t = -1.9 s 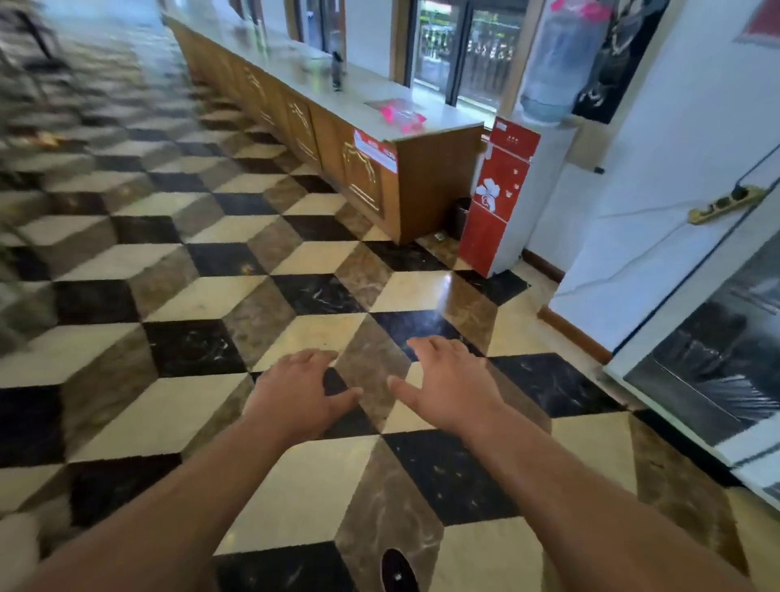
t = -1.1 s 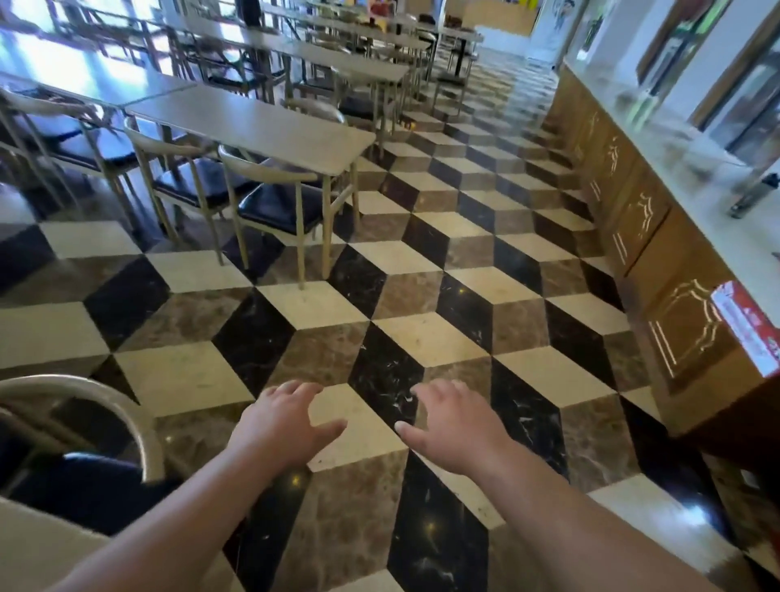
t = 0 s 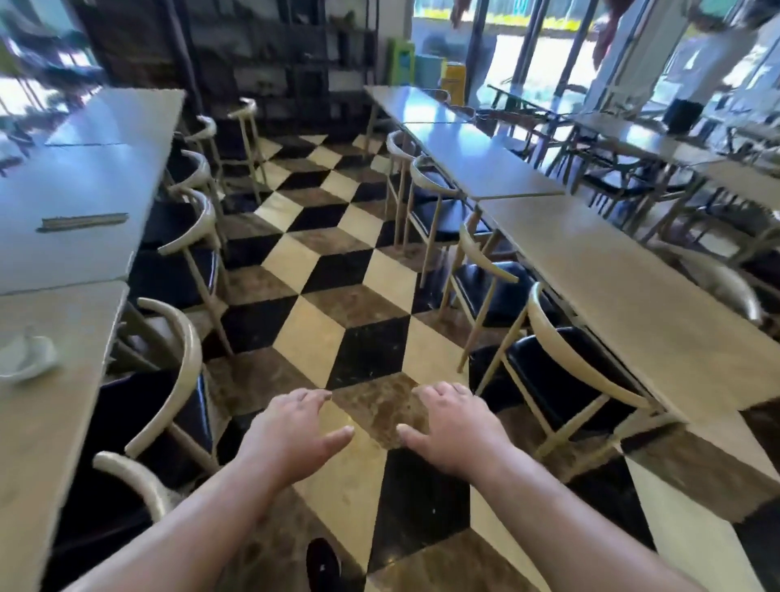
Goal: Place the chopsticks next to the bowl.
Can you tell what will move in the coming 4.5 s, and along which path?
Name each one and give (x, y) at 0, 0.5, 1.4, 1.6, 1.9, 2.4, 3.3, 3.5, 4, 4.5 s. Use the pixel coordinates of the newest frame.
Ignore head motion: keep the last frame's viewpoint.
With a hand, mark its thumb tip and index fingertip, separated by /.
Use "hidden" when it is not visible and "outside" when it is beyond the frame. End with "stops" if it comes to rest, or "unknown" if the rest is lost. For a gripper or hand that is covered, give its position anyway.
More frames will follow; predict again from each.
bundle of wooden chopsticks: (83, 222) (83, 222) (83, 222) (83, 222) (83, 222) (83, 222) (86, 227) (94, 231) (90, 219) (62, 224)
left hand: (357, 423)/(329, 384) (331, 257)/(310, 243) (207, 184)/(178, 191) (171, 178)/(145, 190) (126, 165)/(101, 173) (99, 182)/(80, 189) (86, 211)/(92, 213) (91, 230)/(95, 229) (121, 229)/(117, 235) (72, 228)/(74, 227)
right hand: (397, 424)/(416, 385) (353, 257)/(364, 244) (233, 167)/(228, 164) (190, 163)/(188, 161) (140, 157)/(138, 155) (97, 187)/(96, 188) (103, 220)/(101, 224) (102, 222)/(98, 226) (100, 216)/(99, 218) (52, 220)/(66, 230)

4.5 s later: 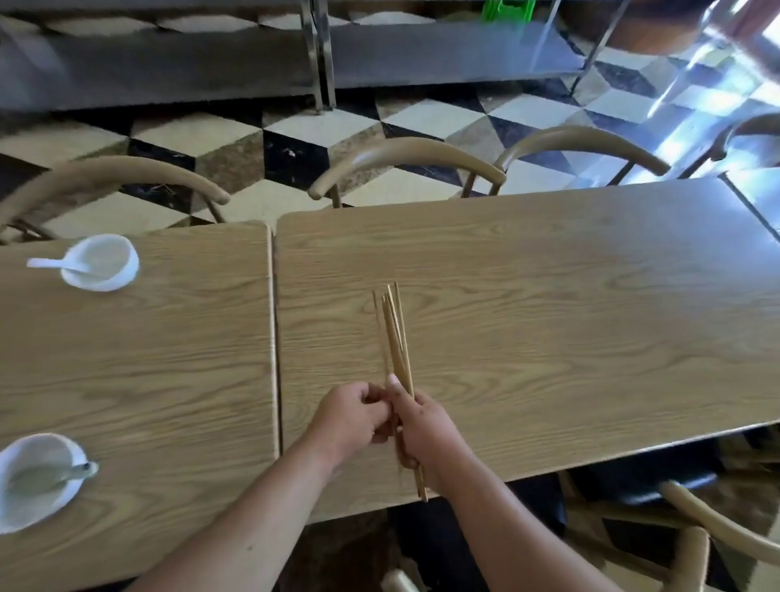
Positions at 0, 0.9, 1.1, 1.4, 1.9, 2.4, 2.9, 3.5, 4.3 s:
bundle of wooden chopsticks: (402, 385) outside outside outside outside outside outside outside outside
pair of wooden chopsticks: hidden hidden hidden hidden (169, 411) (151, 449) (173, 439) stops
left hand: (388, 410)/(395, 411) outside outside outside outside outside outside outside outside
right hand: (385, 379)/(376, 404) outside outside outside (113, 461)/(99, 482) (115, 489)/(122, 499) outside outside outside

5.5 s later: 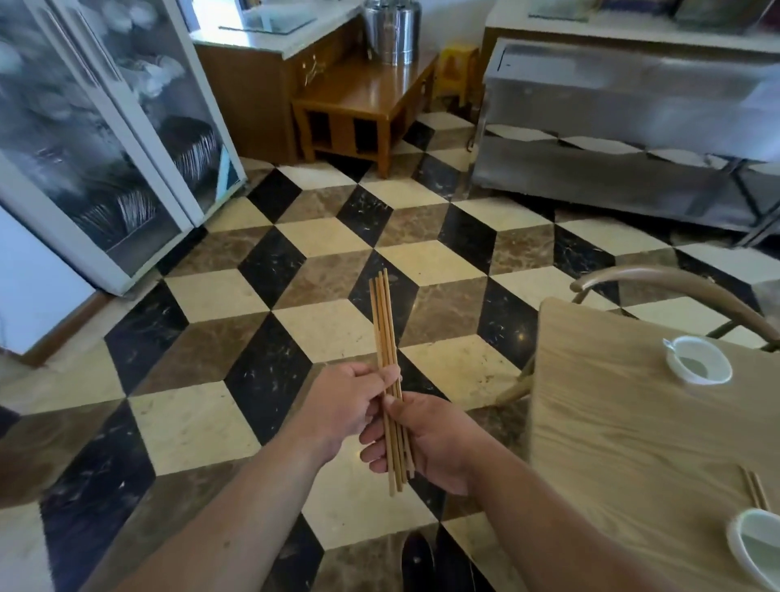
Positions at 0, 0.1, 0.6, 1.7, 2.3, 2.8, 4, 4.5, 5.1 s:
bundle of wooden chopsticks: (390, 381) (396, 349) (430, 207) (636, 145) outside outside (743, 333) outside outside
left hand: (395, 369)/(397, 389) (399, 339)/(401, 361) (437, 197)/(437, 207) (629, 147)/(625, 153) outside outside (738, 328)/(731, 325) outside outside
right hand: (389, 397)/(363, 423) (396, 367)/(376, 389) (422, 225)/(417, 230) (617, 149)/(610, 148) (778, 180)/(770, 176) outside (688, 311)/(690, 310) outside outside

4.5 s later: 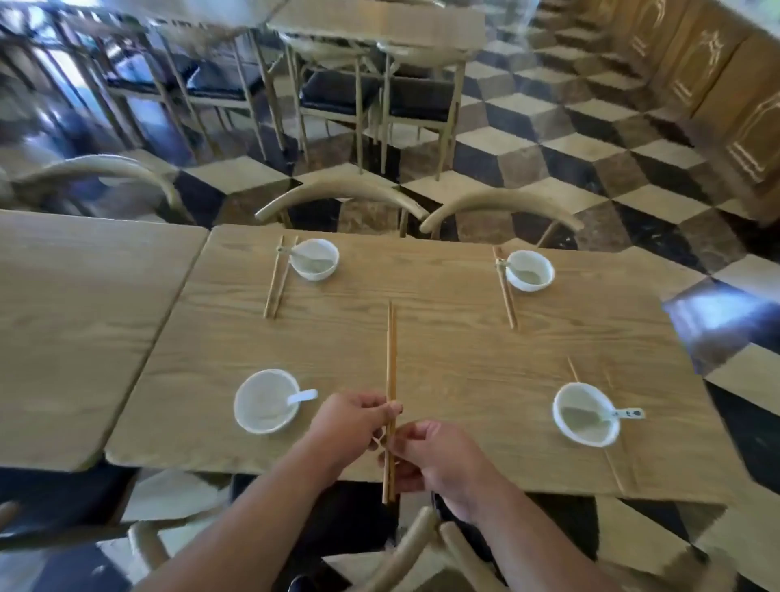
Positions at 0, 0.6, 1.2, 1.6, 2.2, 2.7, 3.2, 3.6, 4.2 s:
bundle of wooden chopsticks: (390, 400) (315, 404) stops
left hand: (397, 406)/(399, 420) (303, 453)/(306, 452) stops
right hand: (383, 436)/(379, 447) (312, 436)/(314, 446) (314, 445)/(318, 447) stops

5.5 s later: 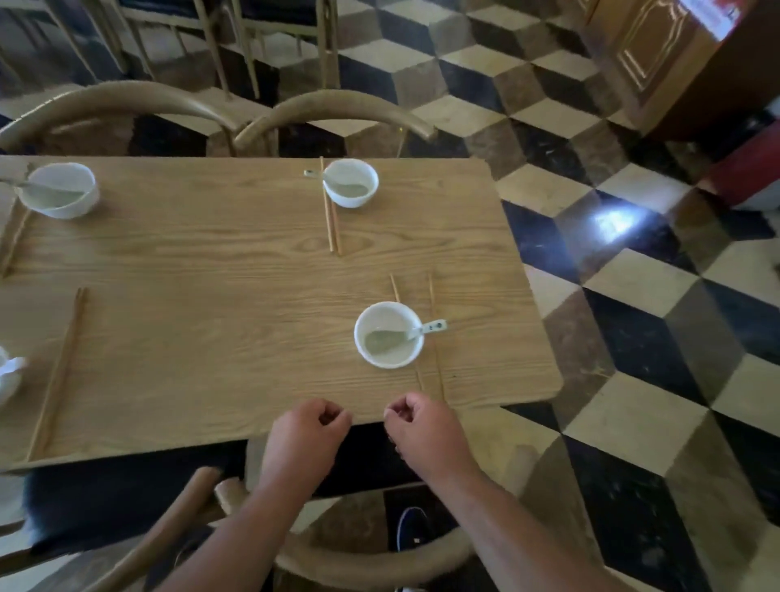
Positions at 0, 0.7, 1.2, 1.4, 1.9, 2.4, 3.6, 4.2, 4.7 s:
left hand: (346, 409)/(344, 427) (429, 400)/(429, 408) (437, 387)/(433, 395) (436, 385)/(434, 393) (428, 386)/(430, 390) (429, 386)/(431, 391) (430, 387)/(432, 391) (586, 306)/(578, 320) (776, 234)/(707, 211)
right hand: (385, 410)/(386, 422) (484, 391)/(483, 399) (452, 383)/(454, 384) (450, 382)/(452, 383) (446, 382)/(439, 382) (450, 378)/(446, 379) (447, 382)/(442, 382) (599, 297)/(601, 307) outside/(778, 215)

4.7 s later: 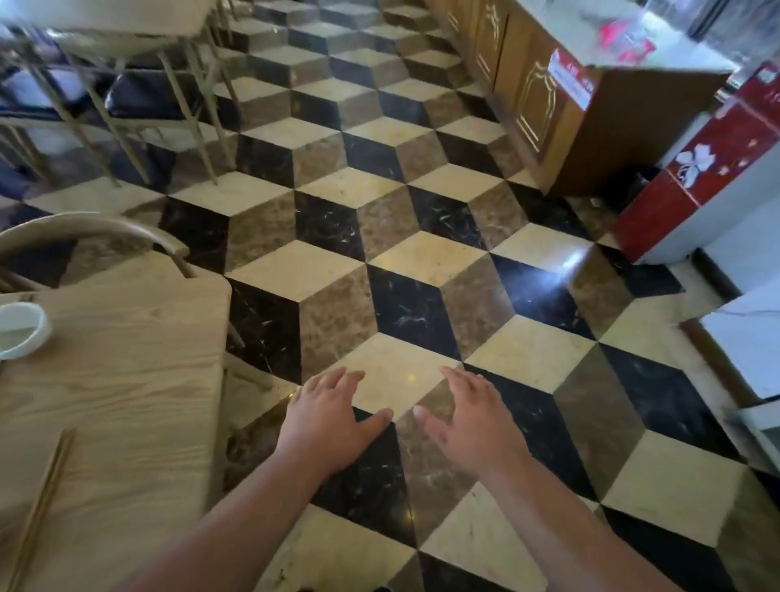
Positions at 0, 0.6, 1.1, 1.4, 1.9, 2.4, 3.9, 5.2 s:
pair of wooden chopsticks: (14, 349) (14, 349) (14, 349) (14, 349) (14, 349) (14, 349) outside (25, 371)
left hand: (394, 405)/(362, 363) (347, 193)/(319, 196) (263, 97)/(232, 103) (170, 82)/(138, 101) outside outside outside (13, 312)/(14, 309)
right hand: (415, 406)/(442, 365) (364, 192)/(385, 178) (287, 98)/(295, 95) (190, 71)/(192, 77) (29, 96)/(14, 96) outside outside outside

